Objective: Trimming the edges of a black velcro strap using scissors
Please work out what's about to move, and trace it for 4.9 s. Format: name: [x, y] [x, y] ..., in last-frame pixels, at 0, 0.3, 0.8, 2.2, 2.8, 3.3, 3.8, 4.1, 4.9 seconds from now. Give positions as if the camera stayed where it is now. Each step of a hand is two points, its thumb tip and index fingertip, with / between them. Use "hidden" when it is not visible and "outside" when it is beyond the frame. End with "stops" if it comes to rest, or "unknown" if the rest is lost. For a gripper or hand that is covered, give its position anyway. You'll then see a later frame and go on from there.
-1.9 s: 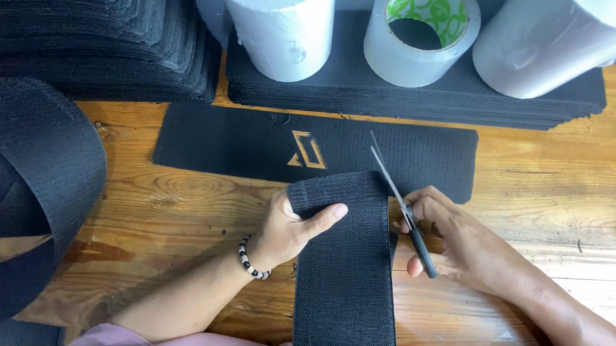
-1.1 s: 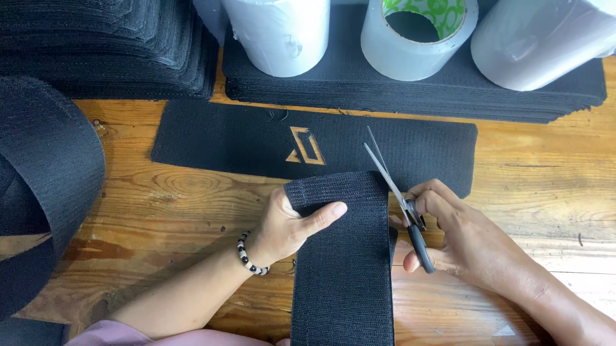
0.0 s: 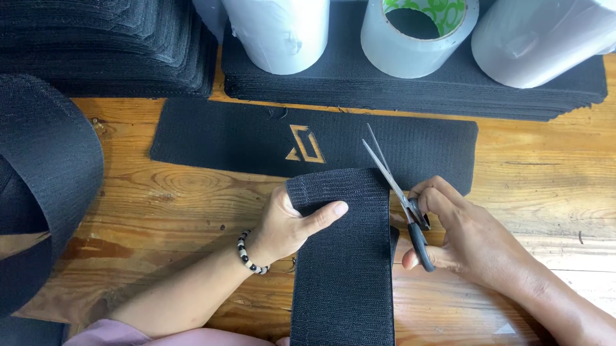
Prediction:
black velcro strap: [344, 259] [343, 258] [343, 258] [356, 276] [360, 302] [351, 283] [354, 290] [355, 289] [349, 284]
black-handled scissors: [403, 201] [404, 200] [405, 200] [422, 176] [398, 195] [412, 188] [388, 203] [395, 209] [391, 219]
left hand: [342, 207]/[348, 188] [342, 207]/[348, 190] [343, 206]/[349, 187] [343, 219]/[359, 160] [331, 216]/[368, 206] [332, 190]/[336, 177] [351, 219]/[348, 201] [350, 218]/[351, 205] [343, 212]/[349, 208]
right hand: [400, 263]/[420, 225] [397, 263]/[423, 224] [400, 263]/[431, 221] [397, 217]/[405, 211] [380, 239]/[392, 225] [392, 235]/[398, 226] [385, 260]/[396, 236] [396, 265]/[422, 240] [399, 279]/[414, 232]

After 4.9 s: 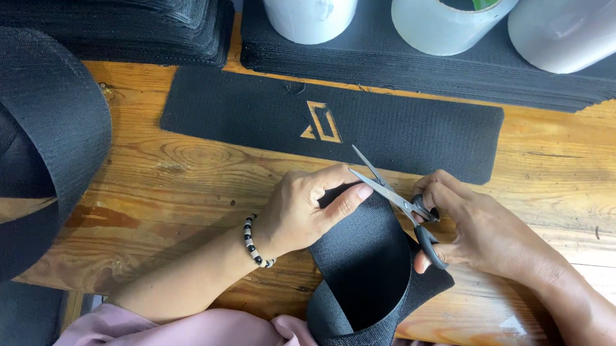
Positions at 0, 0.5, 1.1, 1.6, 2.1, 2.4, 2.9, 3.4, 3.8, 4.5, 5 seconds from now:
black-handled scissors: [405, 206] [404, 203] [405, 204] [402, 203] [401, 202] [402, 202] [402, 203] [401, 204] [402, 204] [457, 169] [492, 158]
right hand: [411, 267]/[428, 220] [410, 262]/[425, 212] [409, 265]/[422, 221] [404, 259]/[420, 215] [403, 260]/[419, 215] [402, 261]/[423, 215] [404, 261]/[423, 218] [403, 264]/[422, 216] [405, 265]/[425, 216] [464, 222]/[481, 186] [495, 216]/[515, 175]

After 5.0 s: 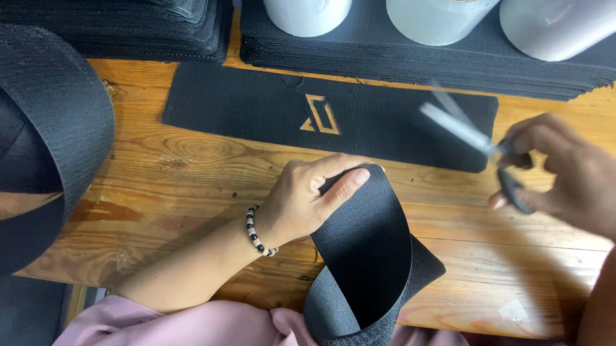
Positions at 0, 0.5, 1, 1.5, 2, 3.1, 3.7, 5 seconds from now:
black-handled scissors: [487, 147] [426, 188] [416, 187] [413, 186] [410, 184] [407, 181] [408, 181] [575, 160]
left hand: [361, 179]/[372, 167] [361, 182]/[376, 170] [362, 186]/[376, 172] [363, 186]/[376, 174] [362, 184]/[376, 172] [360, 184]/[371, 168] [360, 183]/[371, 167] [329, 124]/[341, 130]
right hand: [491, 204]/[510, 164] [440, 245]/[458, 190] [429, 239]/[448, 192] [426, 236]/[448, 192] [421, 234]/[441, 187] [418, 222]/[446, 183] [419, 216]/[449, 178] [600, 196]/[608, 170]

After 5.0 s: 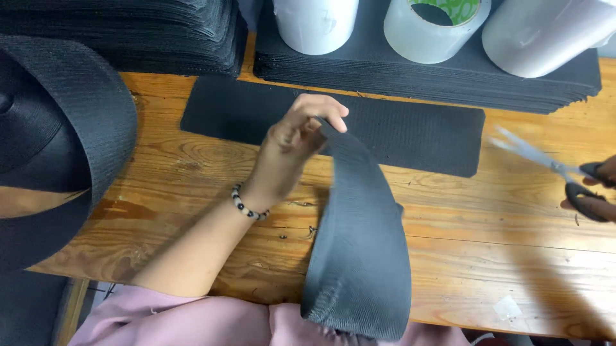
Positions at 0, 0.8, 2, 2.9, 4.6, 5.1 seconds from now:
black velcro strap: [361, 235] [360, 235] [360, 239] [369, 261] [356, 243] [356, 242]
black-handled scissors: [556, 167] [535, 160] [535, 160] [535, 160] [526, 159] [542, 161]
left hand: [329, 127]/[339, 130] [346, 166]/[348, 100] [358, 156]/[331, 185] [345, 174]/[363, 173] [363, 175]/[361, 167] [364, 174]/[363, 166]
right hand: [582, 200]/[587, 176] [426, 200]/[412, 173] [398, 196]/[414, 208] [380, 222]/[381, 222] [533, 186]/[557, 160] [559, 193]/[572, 179]

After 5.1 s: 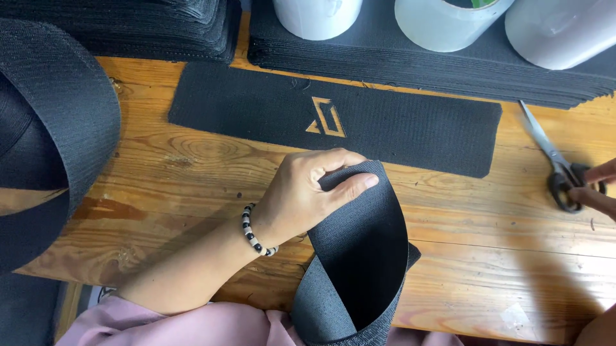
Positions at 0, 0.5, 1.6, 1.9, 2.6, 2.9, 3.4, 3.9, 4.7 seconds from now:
black-handled scissors: [558, 161] hidden [409, 186] [408, 186] stops

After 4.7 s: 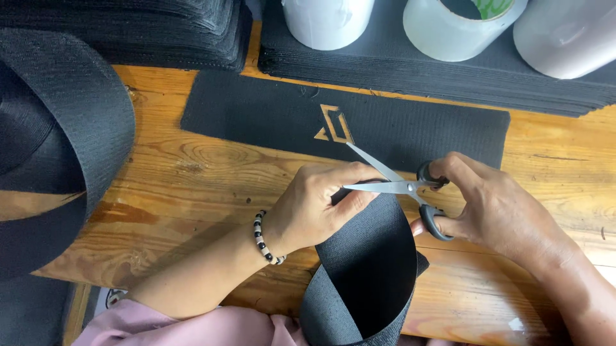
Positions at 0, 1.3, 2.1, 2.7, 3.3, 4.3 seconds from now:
black-handled scissors: [411, 187] [410, 187] [409, 186] [409, 185] [406, 194] [430, 172]
right hand: [417, 222]/[435, 181] [419, 213]/[437, 182] [417, 214]/[436, 184] [419, 207]/[439, 185] [414, 210]/[438, 192] [442, 201]/[456, 183]

